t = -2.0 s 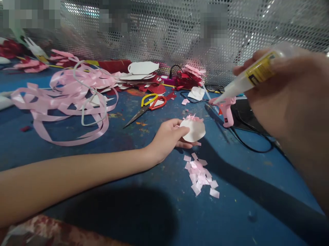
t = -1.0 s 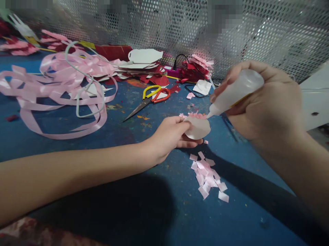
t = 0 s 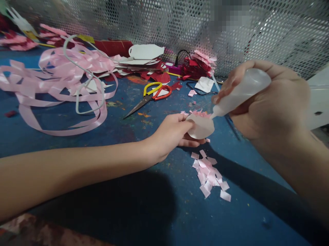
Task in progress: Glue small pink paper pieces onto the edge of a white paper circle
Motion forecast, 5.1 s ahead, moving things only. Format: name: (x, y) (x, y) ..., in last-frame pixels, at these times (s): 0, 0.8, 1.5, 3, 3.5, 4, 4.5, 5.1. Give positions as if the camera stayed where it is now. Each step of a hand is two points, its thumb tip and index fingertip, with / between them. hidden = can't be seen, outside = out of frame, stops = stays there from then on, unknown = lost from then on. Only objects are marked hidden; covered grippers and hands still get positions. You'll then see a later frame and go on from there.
clear glue bottle with yellow label: (243, 92) (284, 61) (247, 94) (214, 134) (222, 129) (224, 100) (223, 98) (231, 93)
white paper circle with pink trim: (201, 126) (200, 125) (199, 129) (180, 124) (177, 125) stops
small pink paper piece: hidden hidden hidden (214, 155) (229, 156) (212, 137) (199, 132) (200, 136)
left hand: (197, 127)/(202, 125) (196, 126)/(201, 125) (198, 128)/(203, 126) (180, 125)/(180, 120) (176, 112)/(175, 108) (211, 136)/(203, 127) (209, 136)/(202, 127) (210, 140)/(205, 137)
right hand: (231, 95)/(236, 86) (282, 62)/(291, 49) (240, 103)/(239, 88) (195, 119)/(208, 117) (206, 119)/(224, 122) (223, 76)/(224, 82) (223, 75)/(229, 84) (234, 67)/(239, 80)

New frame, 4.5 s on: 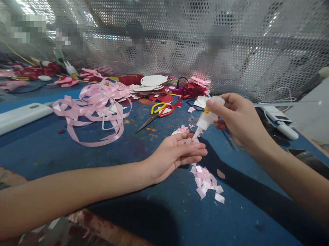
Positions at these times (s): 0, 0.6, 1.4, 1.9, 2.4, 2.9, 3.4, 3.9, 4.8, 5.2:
clear glue bottle with yellow label: (208, 115) (214, 111) (240, 101) (227, 108) (215, 110) (216, 108) (216, 106) (212, 109) (218, 123) (216, 123)
left hand: (201, 144)/(196, 138) (202, 147)/(199, 145) (210, 171)/(204, 165) (240, 127)/(228, 116) (230, 144)/(221, 135) (230, 131)/(222, 126) (218, 122)/(210, 119) (214, 124)/(207, 119) (223, 121)/(214, 116) (223, 121)/(212, 112)
right hand: (204, 101)/(212, 105) (211, 95)/(219, 102) (232, 95)/(243, 82) (219, 109)/(231, 102) (235, 177)/(213, 109) unknown

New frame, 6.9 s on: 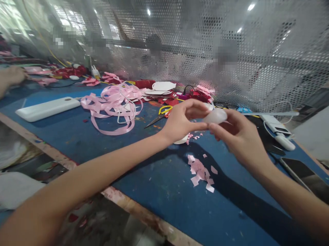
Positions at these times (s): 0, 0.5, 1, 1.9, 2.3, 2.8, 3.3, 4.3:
clear glue bottle with yellow label: (214, 118) (216, 123) (220, 125) (209, 140) (201, 141) (200, 141) (209, 133) (195, 130)
white paper circle with pink trim: (181, 139) (177, 134) (165, 143) (180, 159) stops
left hand: (216, 125)/(207, 110) (183, 146)/(181, 125) (167, 150)/(167, 129) (191, 196)/(189, 167) (191, 196)/(189, 167) (191, 196)/(188, 167) (191, 196)/(189, 168) (192, 197)/(189, 171)
right hand: (209, 125)/(213, 117) (218, 118)/(216, 120) (218, 126)/(218, 121) (200, 146)/(210, 142) (193, 145)/(202, 144) (193, 145)/(202, 146) (201, 137)/(207, 134) (191, 127)/(190, 127)

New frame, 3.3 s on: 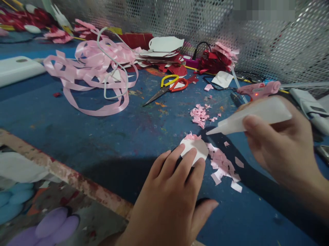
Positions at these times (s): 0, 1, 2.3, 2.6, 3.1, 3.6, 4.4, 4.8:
clear glue bottle with yellow label: (253, 115) (242, 110) (226, 102) (231, 109) (246, 114) (242, 117) (226, 125) (235, 110)
right hand: (236, 121)/(247, 116) (231, 104)/(235, 105) (234, 117)/(219, 90) (232, 120)/(225, 106) (234, 105)/(243, 110) (233, 116)/(239, 114) (215, 122)/(222, 128) (229, 116)/(228, 110)

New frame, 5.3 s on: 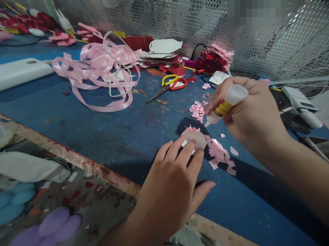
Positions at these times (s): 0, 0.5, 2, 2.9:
clear glue bottle with yellow label: (226, 105) (224, 108) (220, 121) (215, 114)
left hand: (212, 181)/(205, 153) (212, 180)/(206, 152) (210, 179)/(203, 150) (203, 172)/(198, 158)
right hand: (220, 106)/(221, 104) (215, 109)/(220, 109) (208, 120)/(215, 124) (207, 116)/(211, 118)

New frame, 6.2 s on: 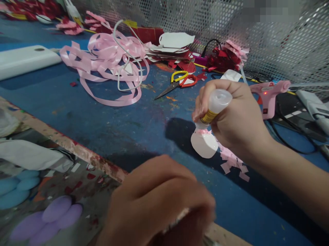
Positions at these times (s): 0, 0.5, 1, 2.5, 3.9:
clear glue bottle with yellow label: (213, 109) (222, 113) (238, 117) (229, 115) (224, 112)
right hand: (200, 111)/(208, 114) (211, 117)/(218, 118) (227, 119)/(233, 120) (211, 118)/(223, 122) (211, 118)/(219, 121)

